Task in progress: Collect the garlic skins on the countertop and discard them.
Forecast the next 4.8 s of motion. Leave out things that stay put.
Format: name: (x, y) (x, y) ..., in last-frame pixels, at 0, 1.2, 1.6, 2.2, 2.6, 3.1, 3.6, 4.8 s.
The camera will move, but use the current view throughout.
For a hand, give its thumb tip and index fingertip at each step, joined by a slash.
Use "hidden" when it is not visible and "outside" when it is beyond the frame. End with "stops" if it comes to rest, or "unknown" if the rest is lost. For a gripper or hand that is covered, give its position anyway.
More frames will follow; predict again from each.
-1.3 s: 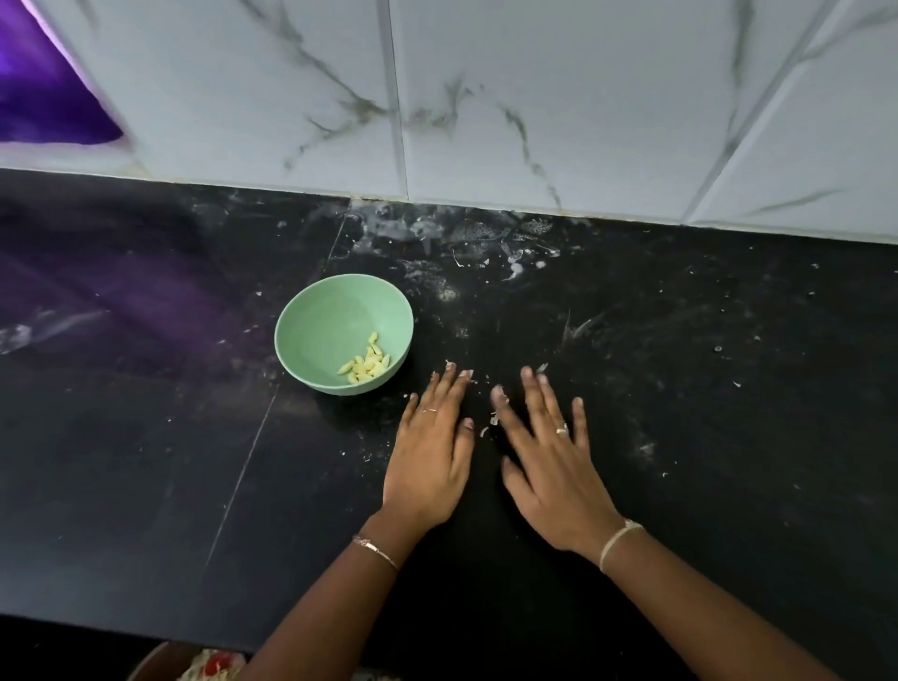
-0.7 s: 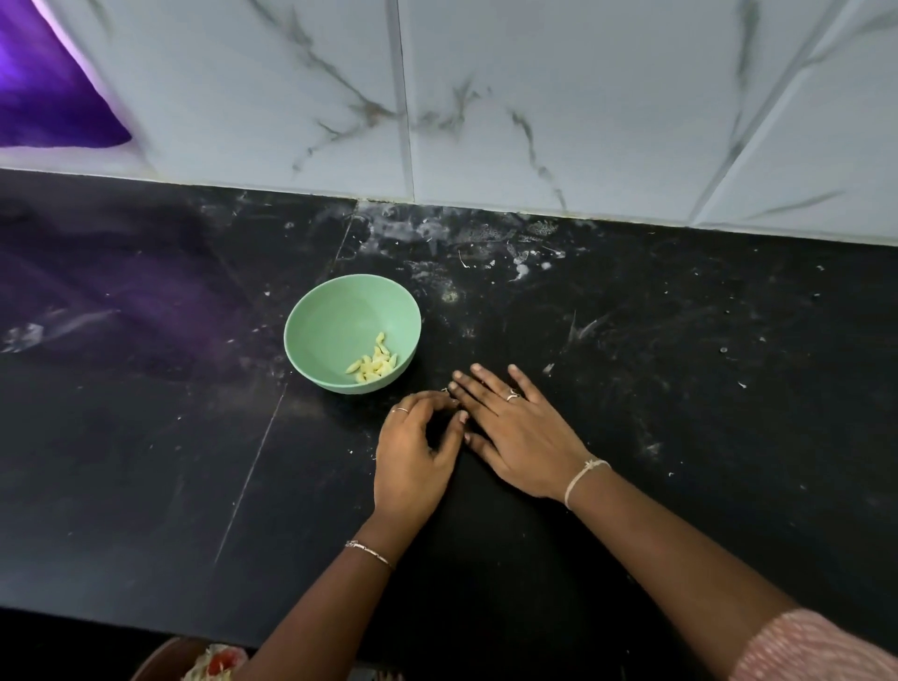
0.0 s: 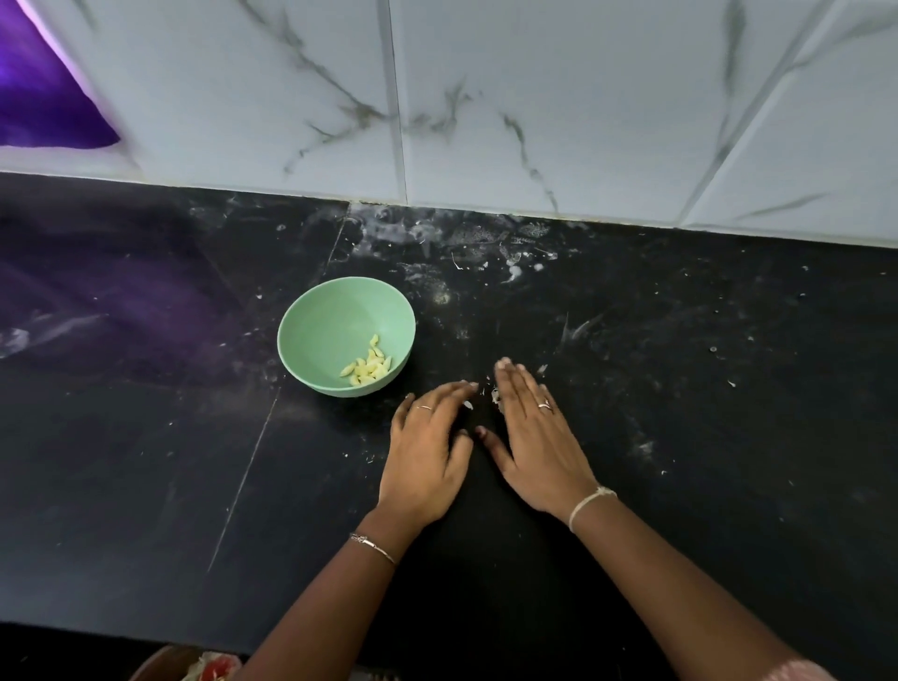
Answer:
bunch of papery garlic skins: (494, 397) hidden (522, 396) (566, 401) (548, 406) (407, 462) outside outside
left hand: (463, 432)/(474, 385) (445, 421)/(442, 376) (454, 417)/(452, 378) (506, 435)/(529, 401) (509, 423)/(515, 419) (391, 472)/(396, 454) outside outside
right hand: (479, 425)/(498, 365) (517, 432)/(488, 408) (521, 389)/(529, 377) (562, 400)/(572, 389) (542, 411)/(551, 397) (405, 462)/(407, 444) outside outside

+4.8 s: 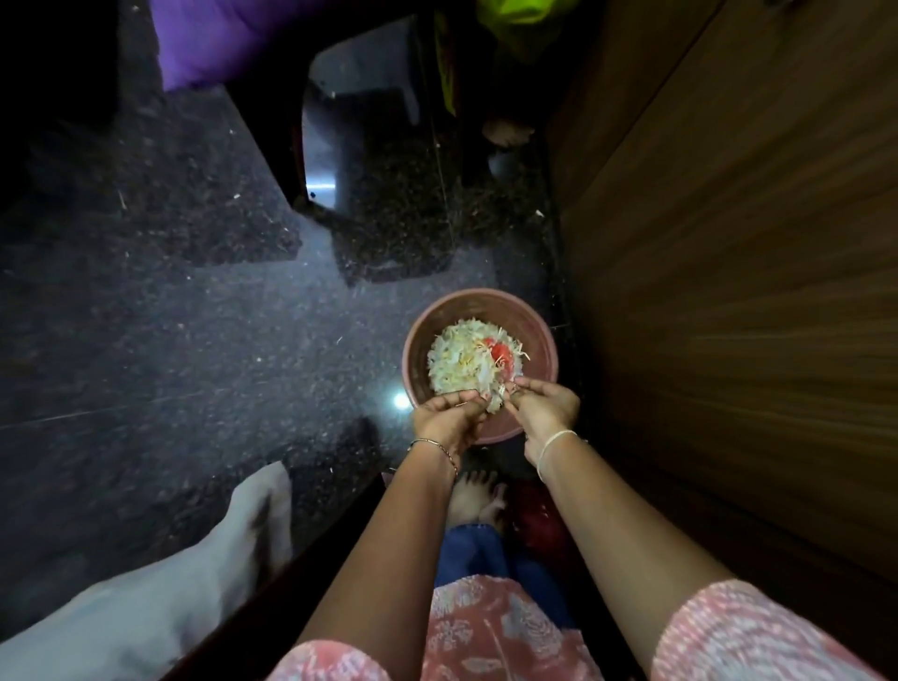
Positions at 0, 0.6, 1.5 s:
left hand: (490, 402)/(479, 398) (478, 390)/(475, 379) (451, 368)/(486, 383)
right hand: (509, 397)/(509, 386) (501, 373)/(502, 371) (506, 362)/(519, 383)

